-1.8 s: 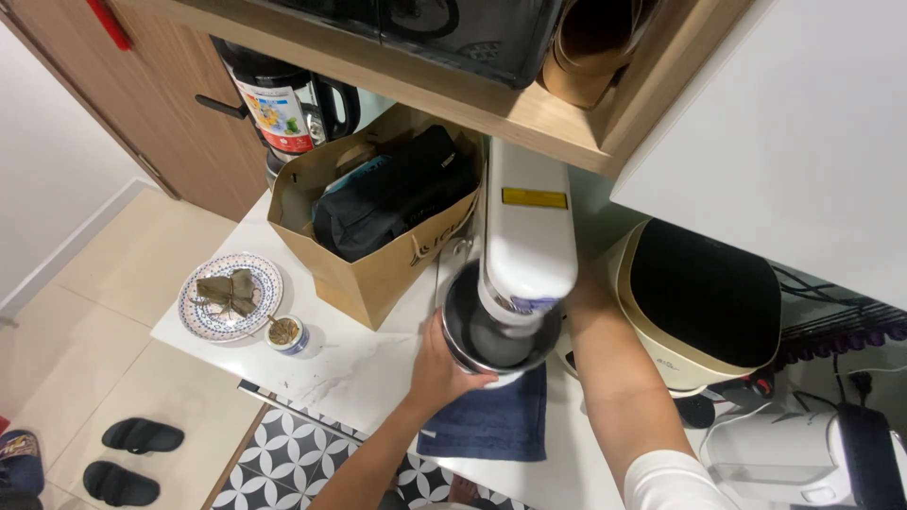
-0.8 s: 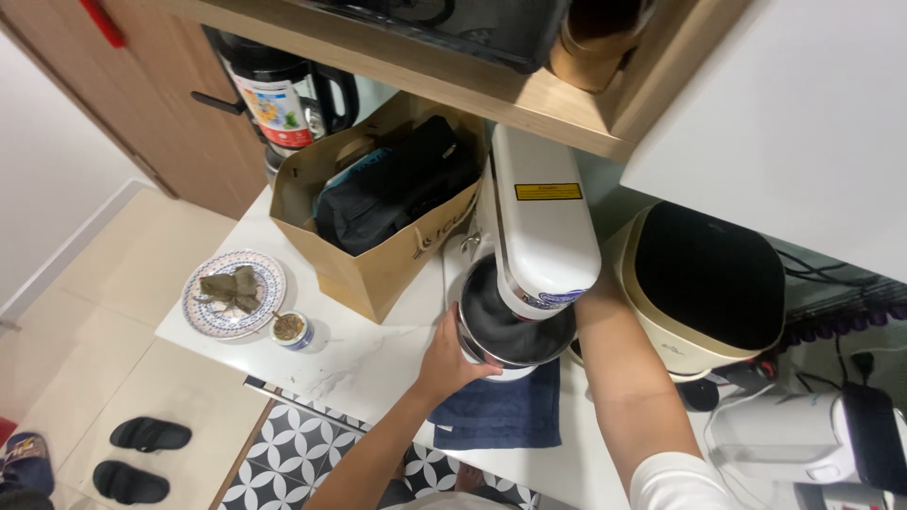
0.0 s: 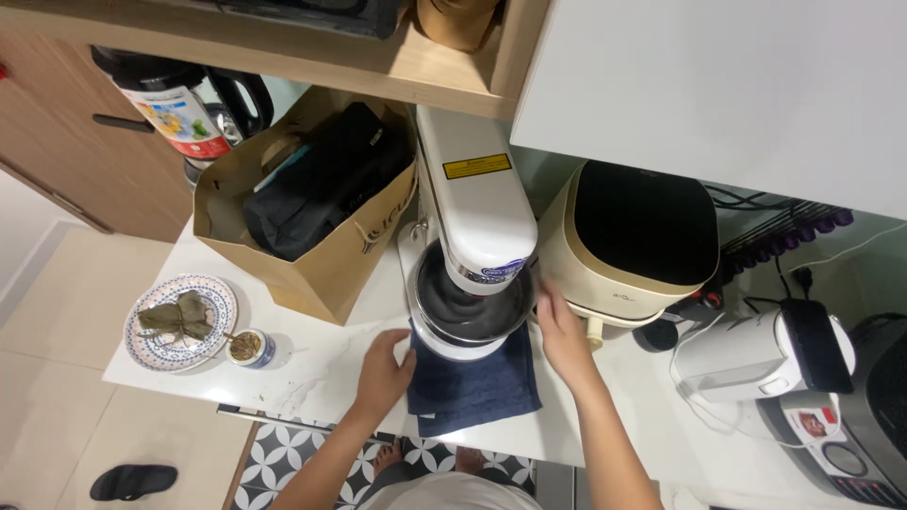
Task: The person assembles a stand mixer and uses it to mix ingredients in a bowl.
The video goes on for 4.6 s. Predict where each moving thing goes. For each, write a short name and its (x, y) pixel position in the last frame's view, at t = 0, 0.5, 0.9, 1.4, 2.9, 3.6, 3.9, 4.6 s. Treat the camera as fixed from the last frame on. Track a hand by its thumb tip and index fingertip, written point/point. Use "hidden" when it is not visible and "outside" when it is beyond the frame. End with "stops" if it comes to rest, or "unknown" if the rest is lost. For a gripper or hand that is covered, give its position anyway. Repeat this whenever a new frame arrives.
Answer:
white stand mixer: (478, 210) (478, 210) (472, 208) (440, 214) (468, 214) (459, 194) (455, 195) (451, 223)
steel mixing bowl: (472, 305) (474, 301) (464, 306) (434, 314) stops
left hand: (409, 348)/(404, 330) (468, 349)/(407, 277) (454, 353)/(415, 266) (414, 361)/(390, 282) (387, 210)/(389, 224) (404, 222)/(412, 234) (404, 222)/(413, 226) (392, 227)/(400, 219)
right hand: (548, 294)/(546, 279) (482, 345)/(521, 268) (452, 352)/(513, 280) (507, 279)/(499, 267) (495, 224)/(485, 228) (387, 279)/(382, 230) (381, 289)/(371, 250) (394, 266)/(382, 230)

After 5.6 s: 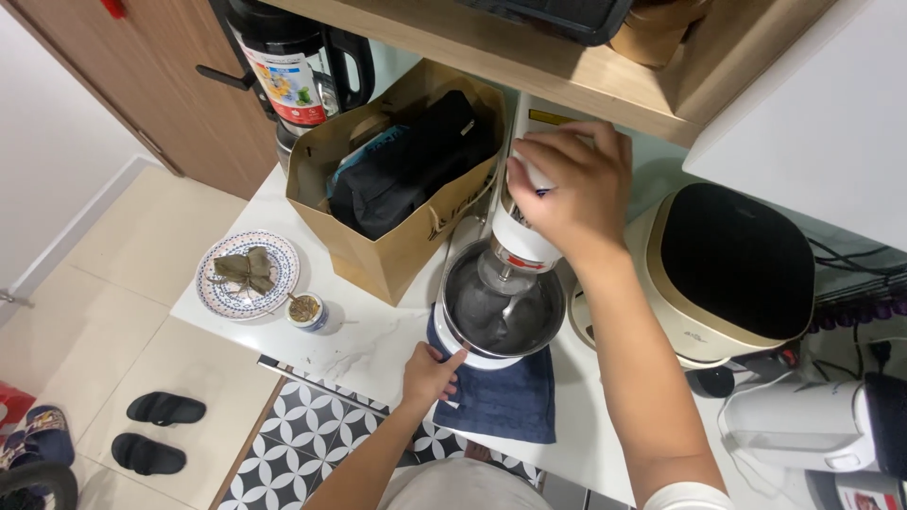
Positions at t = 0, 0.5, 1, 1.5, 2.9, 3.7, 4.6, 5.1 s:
white stand mixer: (527, 220) (542, 187) (543, 193) (540, 218) (540, 218) (586, 209) (611, 201) (611, 201)
steel mixing bowl: (502, 305) (502, 305) (502, 305) (502, 305) (506, 323) (509, 320) (523, 335) (523, 335)
metal dough hook with disc: (506, 279) (506, 279) (506, 279) (506, 279) (506, 279) (506, 279) (506, 279) (563, 289)
left hand: (464, 352)/(438, 360) (463, 350)/(439, 359) (466, 351)/(441, 358) (433, 322)/(435, 324) (452, 310)/(445, 310) (574, 199)/(592, 149) (539, 204)/(530, 184) (498, 282)/(495, 268)
right hand: (512, 163)/(518, 146) (524, 109)/(533, 98) (617, 155)/(624, 140) (570, 324)/(562, 337) (546, 344)/(557, 362) (545, 352)/(553, 366) (562, 319)/(592, 306) (539, 301)/(561, 269)

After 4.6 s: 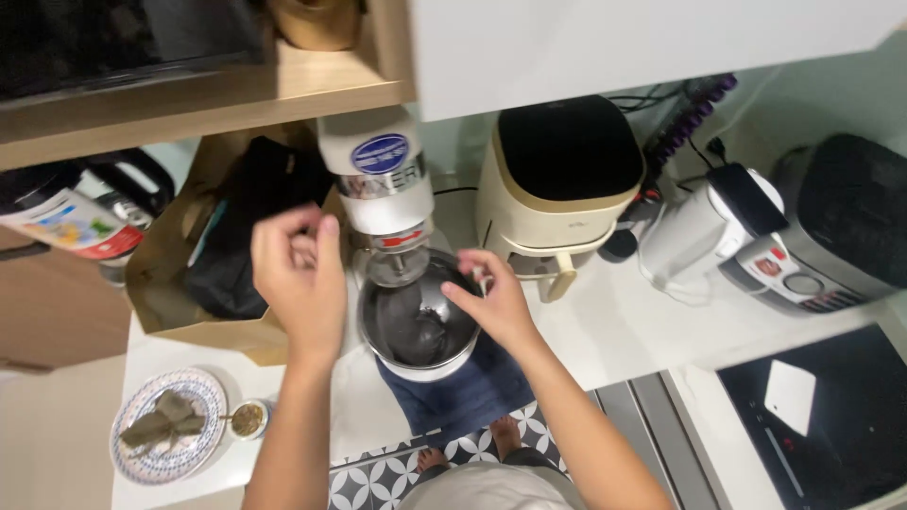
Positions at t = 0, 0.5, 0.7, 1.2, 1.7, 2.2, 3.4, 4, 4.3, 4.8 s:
white stand mixer: (380, 173) (380, 173) (380, 173) (380, 173) (380, 173) (380, 173) (380, 173) (369, 223) (367, 204) (376, 205)
metal dough hook with disc: (400, 271) (400, 277) (389, 281) (386, 273) (391, 281) (394, 286) (408, 318) (403, 318) (414, 334) (381, 329)
left hand: (333, 222)/(315, 211) (365, 300)/(357, 290) (374, 300)/(360, 285) (369, 284)/(372, 265) (370, 277)/(383, 278) (377, 285)/(391, 278) (390, 316)/(390, 307) (388, 313)/(391, 304) (403, 335)/(400, 325) (363, 319)/(360, 329)
right hand: (446, 290)/(464, 263) (416, 290)/(423, 250) (407, 293)/(406, 257) (384, 293)/(416, 267) (391, 300)/(436, 275) (406, 305)/(419, 258) (429, 300)/(443, 264) (392, 278)/(386, 209) (381, 229)/(379, 155) (473, 311)/(480, 312)

